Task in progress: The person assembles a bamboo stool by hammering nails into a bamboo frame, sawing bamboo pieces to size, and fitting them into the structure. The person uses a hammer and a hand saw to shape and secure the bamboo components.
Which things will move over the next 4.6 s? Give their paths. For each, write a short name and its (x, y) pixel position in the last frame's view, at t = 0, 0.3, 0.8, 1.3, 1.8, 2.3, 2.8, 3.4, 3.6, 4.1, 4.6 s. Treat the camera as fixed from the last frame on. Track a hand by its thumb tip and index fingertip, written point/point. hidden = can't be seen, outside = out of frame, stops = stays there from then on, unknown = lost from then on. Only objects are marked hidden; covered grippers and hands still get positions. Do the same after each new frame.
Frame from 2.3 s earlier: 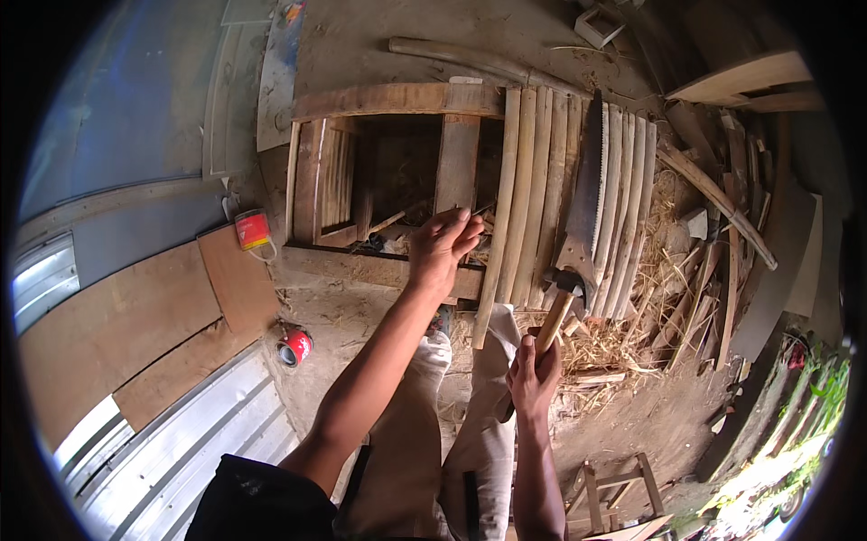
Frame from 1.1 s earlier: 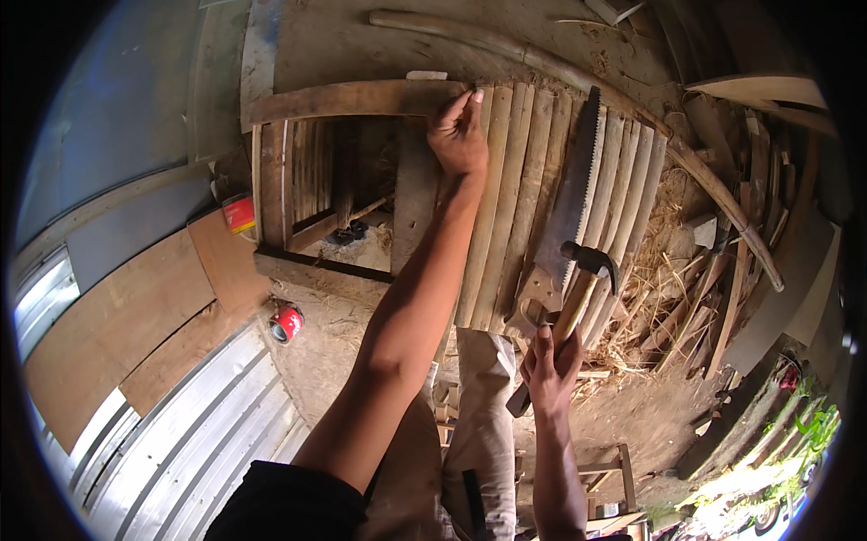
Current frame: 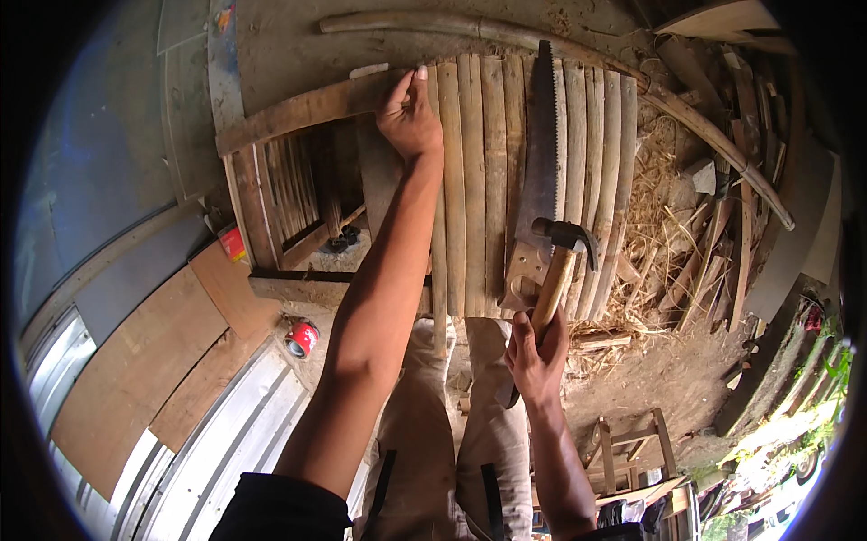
claw hammer with wooden handle: (551, 291) (552, 293) (551, 291) (557, 294) (522, 355) (489, 361) stops
left hand: (419, 70)/(413, 68) (419, 73)/(413, 75) (425, 72)/(420, 72) (430, 67)/(423, 65) (431, 56)/(423, 60) (427, 58)/(423, 56) (427, 55)/(424, 51) (428, 58)/(428, 57) (425, 61)/(425, 57) stops
right hand: (520, 312)/(526, 300) (519, 313)/(525, 301) (519, 312)/(526, 303) (529, 308)/(535, 311) (500, 361)/(507, 364) (471, 371)/(479, 375) stops

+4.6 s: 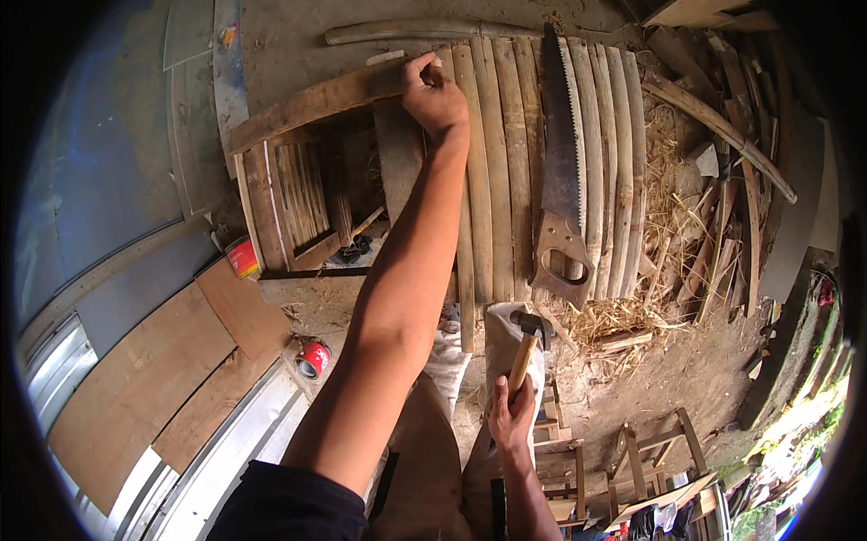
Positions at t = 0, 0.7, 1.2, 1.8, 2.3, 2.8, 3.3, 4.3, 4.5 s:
claw hammer with wooden handle: (520, 365) (533, 343) (533, 344) (517, 139) (472, 83) (476, 79) (475, 82) (476, 76) (492, 67)
long bamboo slat: (465, 199) (463, 199) (459, 196) (464, 202) (482, 200) (482, 196) (484, 196) (489, 180) (487, 174)
left hand: (438, 63)/(435, 57) (438, 57)/(434, 55) (435, 57)/(432, 57) (444, 65)/(438, 62) (450, 69)/(444, 66) (451, 69)/(446, 68) (451, 71)/(445, 70) (448, 85)/(432, 61) (448, 83)/(429, 60)
right hand: (499, 378)/(502, 383) (508, 355)/(508, 360) (508, 356)/(512, 359) (507, 170)/(519, 177) (470, 106)/(486, 108) (471, 106)/(488, 113) (471, 108)/(486, 111) (476, 102)/(494, 105) (486, 94)/(503, 102)

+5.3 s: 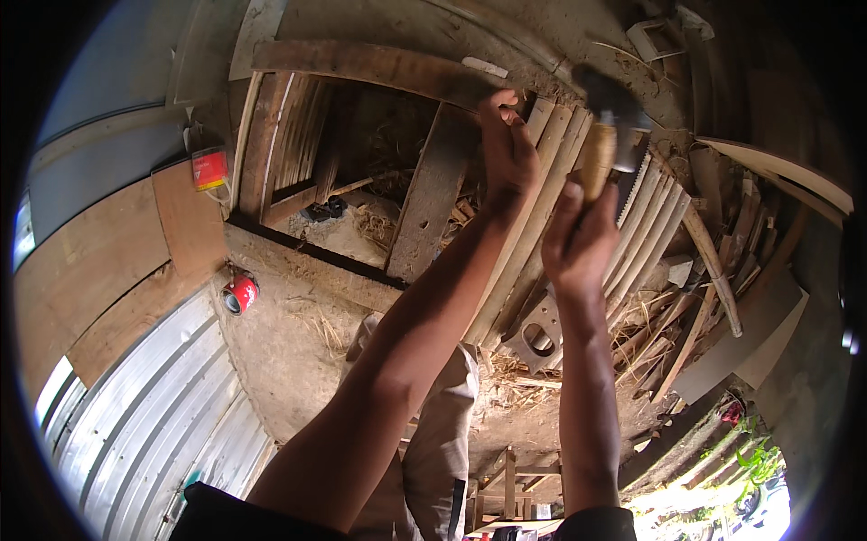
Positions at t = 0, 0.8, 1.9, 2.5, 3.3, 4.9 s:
claw hammer with wooden handle: (595, 165) (571, 167) (496, 392) (442, 403) (594, 310) (590, 320)
hand saw with wooden handle: (620, 210) (620, 210) (620, 210) (620, 210) (620, 210) (428, 328)
long bamboo slat: (515, 233) (514, 235) (478, 243) (474, 243) (470, 220) (471, 212)
left hand: (516, 121)/(515, 96) (510, 119)/(507, 97) (455, 304)/(453, 268) (453, 275)/(454, 252) (494, 237)/(460, 223) (499, 217)/(457, 206)
right hand: (566, 181)/(575, 187) (550, 183)/(560, 193) (479, 389)/(474, 389) (433, 400)/(439, 395) (533, 329)/(558, 318) (316, 328)/(320, 331)

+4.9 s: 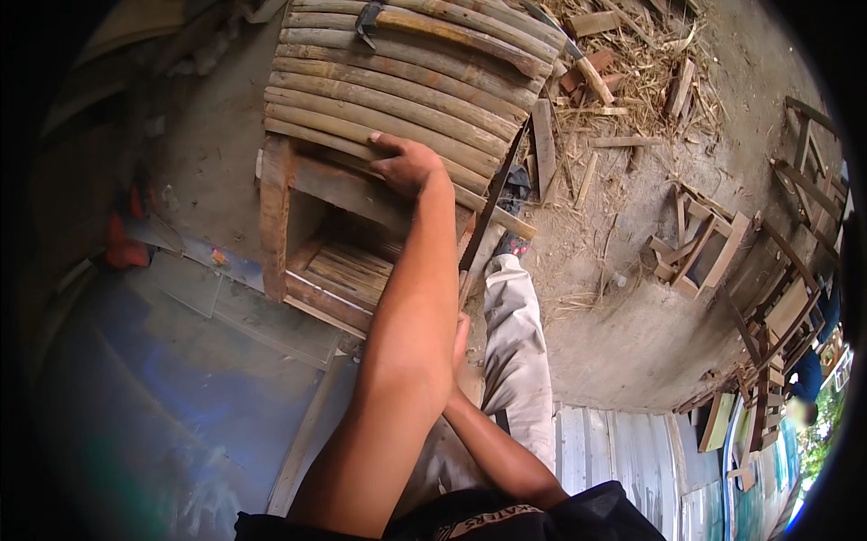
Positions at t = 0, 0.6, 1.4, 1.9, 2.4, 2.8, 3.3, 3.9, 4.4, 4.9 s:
hand saw with wooden handle: (488, 210) (467, 221) (465, 222) (471, 234) (469, 233) (476, 215) (487, 194) (434, 280) (443, 267) (480, 207)
long bamboo slat: (379, 154) (383, 156) (391, 134) (387, 138) stops
left hand: (371, 135)/(384, 163) (369, 133)/(383, 160) (389, 110)/(380, 139) (480, 129)/(471, 85) unknown
right hand: (424, 319)/(441, 317) (400, 281)/(427, 283) (415, 284)/(418, 284) (435, 285)/(426, 289) (423, 294)/(417, 292) (434, 287)/(424, 296) (438, 279)/(428, 288) (399, 333)/(402, 319) (403, 324)/(398, 321) (431, 285)/(420, 295)

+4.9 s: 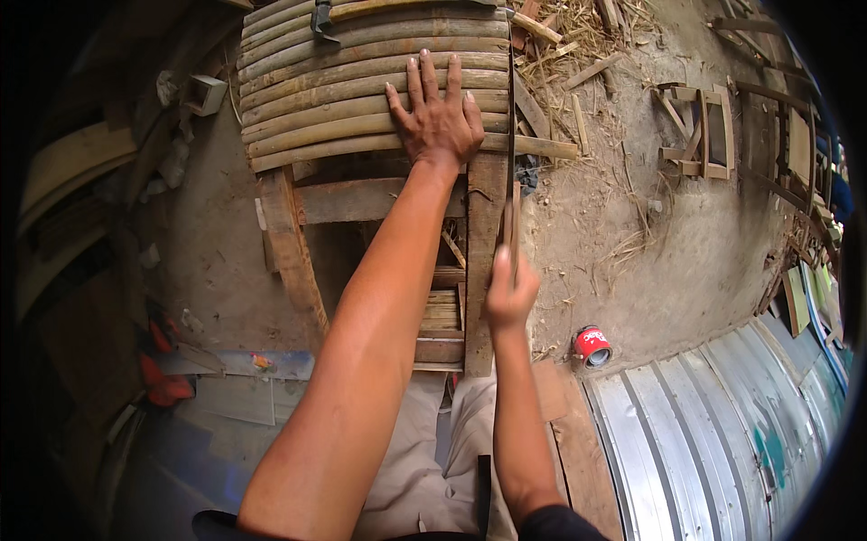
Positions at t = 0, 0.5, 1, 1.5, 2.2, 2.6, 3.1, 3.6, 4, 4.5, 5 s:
hand saw with wooden handle: (512, 156) (517, 118) (485, 243) (504, 156) (506, 201) (505, 225) (510, 118) (505, 166) (504, 199) (505, 143) (503, 158)
left hand: (469, 98)/(455, 56) (472, 83)/(438, 50) (458, 88)/(440, 54) (455, 85)/(439, 49) unknown
right hand: (502, 260)/(494, 282) (491, 210)/(491, 219) (453, 339)/(458, 348) (479, 265)/(484, 281) (483, 294)/(482, 288) (482, 320)/(480, 318) (490, 247)/(489, 261) (485, 284)/(482, 281) (478, 293)/(480, 301) (484, 265)/(484, 274) (480, 268)/(484, 282)

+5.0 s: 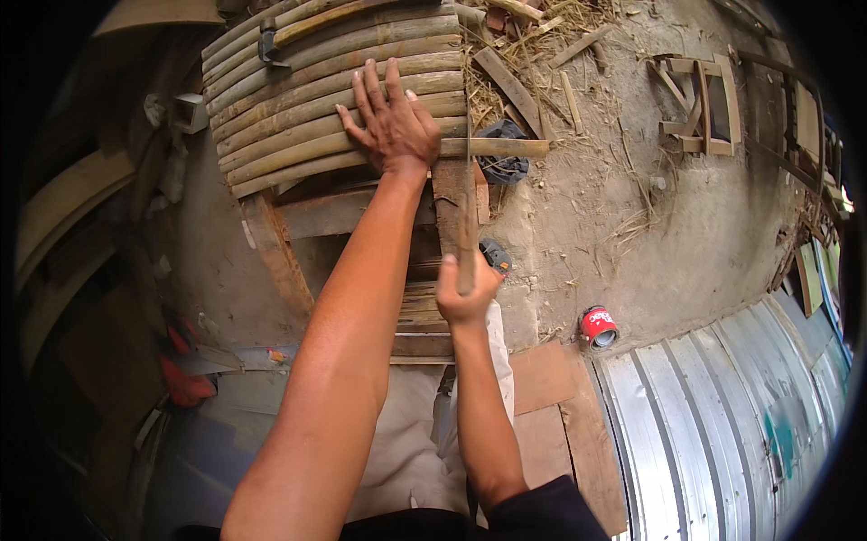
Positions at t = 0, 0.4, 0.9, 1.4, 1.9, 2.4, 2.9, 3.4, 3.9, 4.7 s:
hand saw with wooden handle: (469, 160) (463, 140) (547, 168) (498, 111) (514, 136) (510, 156) (595, 63) (597, 146) (622, 133) outside
short bamboo offcut: hidden hidden (507, 155) (481, 154) (486, 166) (503, 170) hidden hidden hidden hidden
left hand: (415, 99)/(393, 60) (409, 93)/(390, 59) (411, 95)/(389, 58) (414, 95)/(393, 59) (420, 100)/(397, 63) (424, 111)/(402, 70) (415, 102)/(394, 68) (481, 161)/(465, 160) (344, 235)/(347, 238) (371, 144)/(365, 175)
right hand: (451, 275)/(457, 288) (445, 245)/(447, 252) (496, 254)/(493, 265) (483, 150)/(492, 158) (485, 171)/(502, 190) (513, 186)/(522, 201) (590, 119)/(595, 118) (621, 194)/(620, 195) (662, 199)/(654, 191) (623, 21)/outside

